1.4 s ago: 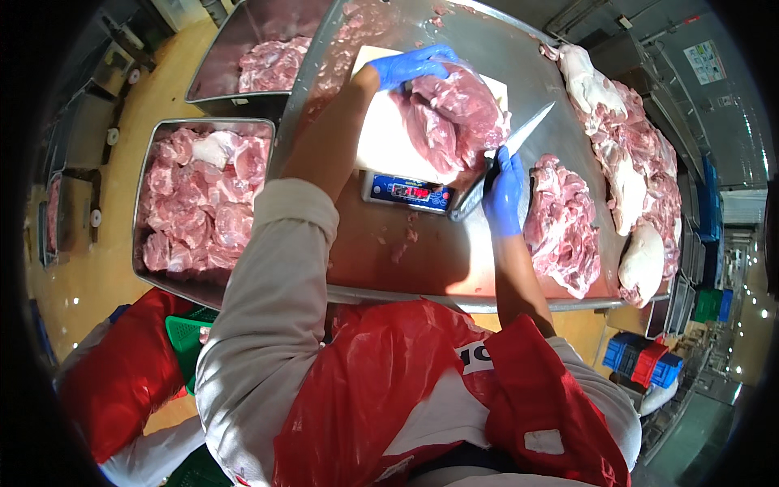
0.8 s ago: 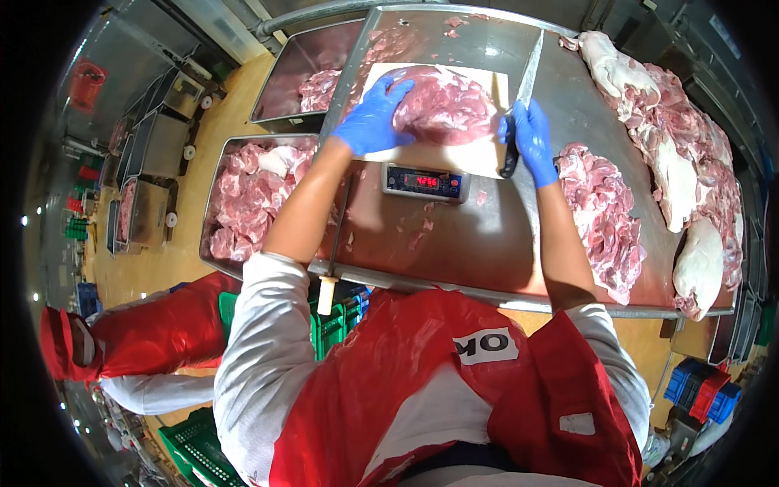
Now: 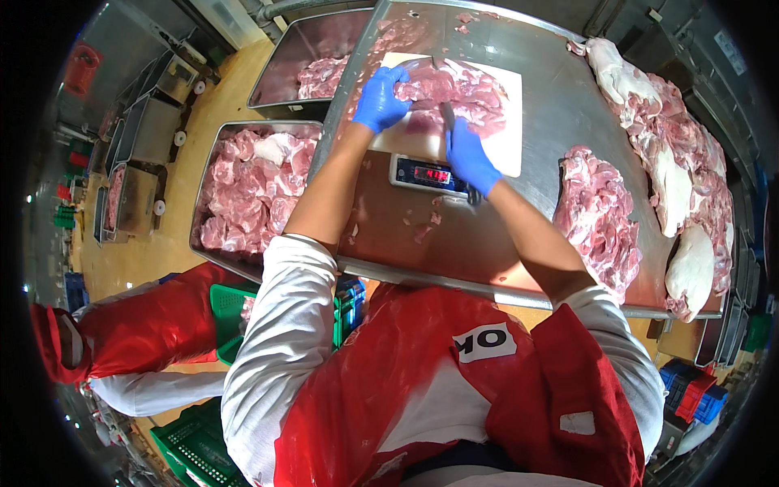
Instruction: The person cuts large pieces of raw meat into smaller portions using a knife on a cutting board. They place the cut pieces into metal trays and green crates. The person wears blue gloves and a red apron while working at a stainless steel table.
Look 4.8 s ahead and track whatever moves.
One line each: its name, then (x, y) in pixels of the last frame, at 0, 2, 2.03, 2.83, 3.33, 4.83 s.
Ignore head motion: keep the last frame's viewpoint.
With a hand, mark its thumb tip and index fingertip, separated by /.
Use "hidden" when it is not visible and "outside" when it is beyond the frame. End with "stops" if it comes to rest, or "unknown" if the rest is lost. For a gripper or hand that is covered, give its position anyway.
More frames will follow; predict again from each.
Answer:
long black-handled knife: (452, 128) (466, 116) (468, 117) (438, 76) (452, 160) (520, 176)
rounded pink meat joint: (448, 99) (471, 84) (471, 84) (458, 88) (467, 100) (453, 98)
thick dark pink meat chunk: hidden (424, 63) (424, 62) (394, 76) (372, 78) hidden
left hand: (413, 94)/(408, 77) (406, 60)/(408, 57) (408, 58)/(410, 55) (372, 90)/(372, 86) (344, 92)/(342, 95) outside
right hand: (450, 124)/(456, 116) (450, 100)/(460, 96) (447, 100)/(458, 95) (434, 100)/(446, 98) (450, 175)/(459, 168) (514, 195)/(517, 196)

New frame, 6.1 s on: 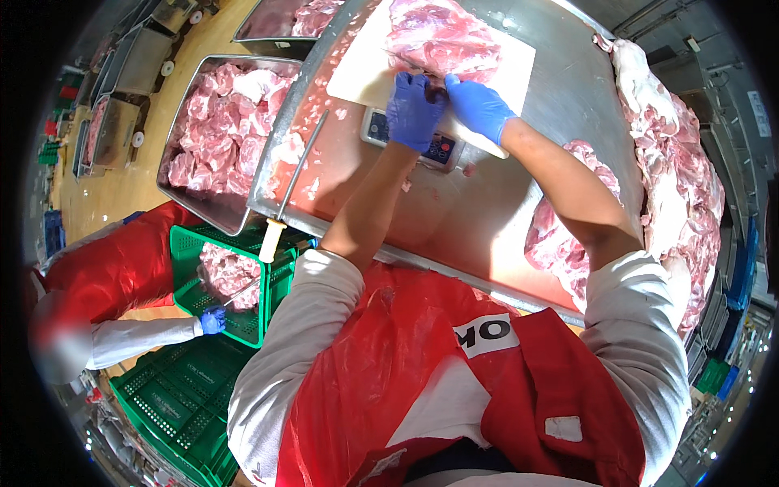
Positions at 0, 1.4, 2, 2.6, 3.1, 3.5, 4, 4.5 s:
long black-handled knife: (448, 97) (450, 111) (487, 178) (505, 177) (532, 207) (552, 85) (496, 72) (549, 115)
rounded pink meat joint: (443, 41) (432, 36) (435, 41) (435, 41) (451, 51) (468, 56) (447, 57) (441, 56)
small fatty meat trimming: hidden (393, 60) (368, 43) hidden hidden hidden hidden hidden
left hand: (444, 92)/(431, 88) (379, 77)/(378, 65) (342, 22)/(340, 13) outside (480, 35)/(473, 25) (487, 91)/(482, 25) (406, 56)/(450, 42) (478, 55)/(458, 14)
right hand: (457, 94)/(459, 93) (456, 135)/(462, 121) (487, 193)/(498, 184) (493, 190)/(499, 192) (520, 213)/(518, 220) (543, 89)/(543, 95) (487, 75)/(474, 73) (538, 120)/(536, 123)

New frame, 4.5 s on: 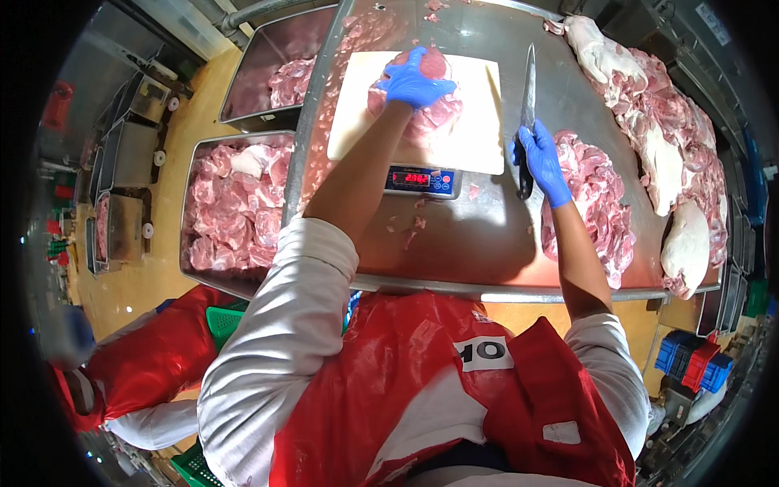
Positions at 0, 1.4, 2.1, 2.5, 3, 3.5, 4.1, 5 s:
long black-handled knife: (527, 122) (396, 107) (382, 102) (455, 169) (392, 124) (469, 169) (433, 151) (534, 203)
small pink meat offcut: hidden hidden hidden (368, 143) (368, 143) (368, 143) (373, 146) (282, 94)
left hand: (449, 86)/(420, 52) (426, 84)/(456, 70) (415, 93)/(448, 73) (414, 95)/(449, 74) (412, 96)/(450, 76) (384, 115)/(368, 100) (384, 130)/(370, 122) (272, 84)/(283, 85)
right hand: (519, 129)/(517, 133) (407, 122)/(410, 113) (396, 122)/(396, 113) (468, 189)/(470, 177) (405, 143)/(409, 136) (478, 189)/(481, 179) (449, 167)/(452, 160) (527, 213)/(524, 221)

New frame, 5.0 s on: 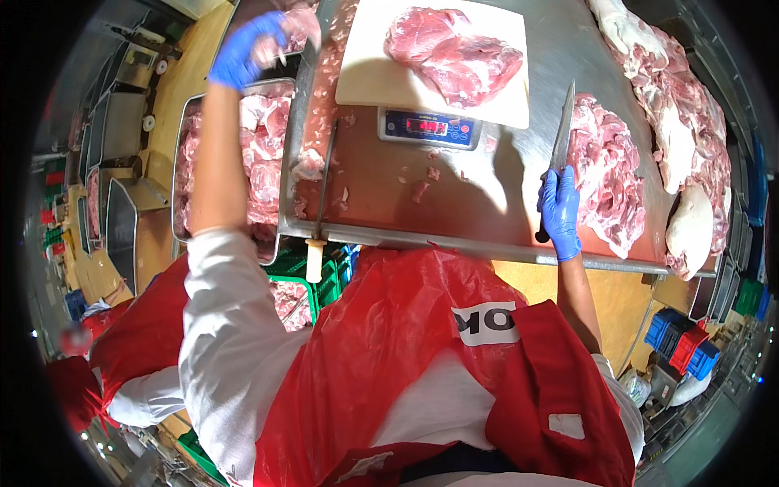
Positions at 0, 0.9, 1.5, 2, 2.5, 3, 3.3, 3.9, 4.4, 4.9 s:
long black-handled knife: (557, 163) (516, 57) (499, 30) (467, 30) (450, 73) (476, 83) (444, 77) (528, 135) (562, 155) (515, 77)
rounded pink meat joint: (454, 56) (465, 57) (441, 38) (425, 41) (436, 37) (437, 39) (437, 39) (437, 39) (437, 39) (475, 54)
thin pink meat strip: hidden hidden hidden hidden (409, 57) (399, 64) (386, 65) (319, 89) hidden hidden
left hand: (276, 24)/(288, 26) (420, 25)/(428, 24) (414, 35)/outside (414, 35)/(413, 22) (407, 32)/(405, 26) (382, 48)/(382, 43) (360, 56)/(355, 49) (267, 50)/(269, 57) outside (458, 19)/(467, 23)
right hand: (549, 173)/(545, 181) (513, 38)/(504, 39) (491, 31)/(484, 33) (460, 34)/(463, 36) (449, 79)/(455, 72) (481, 87)/(474, 77) (454, 83)/(454, 75) (524, 147)/(522, 147) (555, 154)/(549, 159) (514, 47)/(501, 41)

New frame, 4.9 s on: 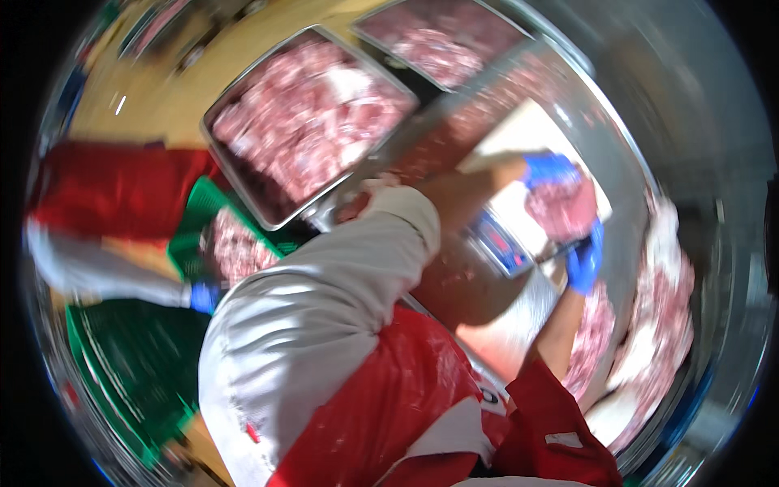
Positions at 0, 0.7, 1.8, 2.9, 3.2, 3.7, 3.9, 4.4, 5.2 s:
long black-handled knife: (577, 242) (296, 61) (553, 423) (579, 333) (567, 379) (578, 375) (573, 371) (596, 309) (556, 328)
rounded pink meat joint: (562, 205) (264, 93) hidden hidden hidden hidden hidden hidden hidden
large flat marbled meat slab: (589, 335) hidden (588, 363) (611, 323) (614, 324) (610, 309) (614, 315) (616, 315) (622, 315)
left hand: (576, 175)/(577, 180) (223, 86)/(240, 84) (534, 355)/(569, 331) (572, 308)/(592, 280) (584, 302)/(606, 294) (609, 267)/(616, 264) (599, 274)/(604, 271) (597, 275)/(598, 269) (604, 267)/(606, 264)
right hand: (594, 223)/(587, 208) (288, 73)/(284, 65) (552, 421)/(549, 414) (580, 332)/(575, 329) (562, 377)/(556, 372) (573, 376)/(568, 376) (569, 372)/(566, 373) (595, 308)/(595, 309) (555, 333)/(557, 330)

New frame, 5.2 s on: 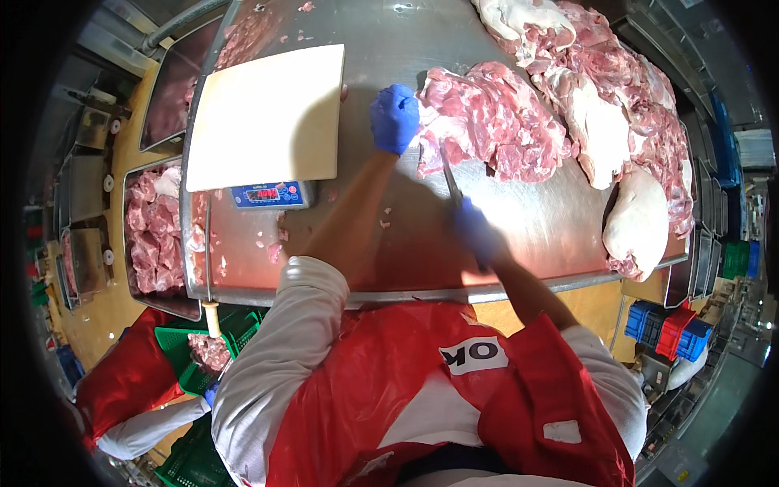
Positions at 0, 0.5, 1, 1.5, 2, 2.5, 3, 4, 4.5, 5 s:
long black-handled knife: (456, 197) (476, 160) (465, 204) (469, 176) (466, 234) (496, 187) (510, 166) (483, 202) (505, 261) (426, 174)
large flat marbled meat slab: (489, 122) (492, 121) (486, 124) (485, 129) (473, 150) (474, 153) (466, 142) (457, 150) (443, 159) (456, 159)
left hand: (415, 99)/(412, 95) (438, 90)/(435, 83) (407, 89)/(397, 88) (429, 120)/(421, 113) (407, 160)/(398, 149) (413, 163)/(416, 143) (473, 184)/(468, 167) (423, 208)/(420, 198) (392, 213)/(392, 202) (405, 153)/(396, 150)
right hand: (460, 204)/(461, 198) (469, 177)/(476, 174) (468, 211)/(472, 202) (466, 183)/(468, 194) (468, 250)/(469, 240) (507, 198)/(509, 194) (514, 176)/(515, 174) (493, 218)/(493, 211) (509, 271)/(509, 267) (427, 188)/(434, 185)

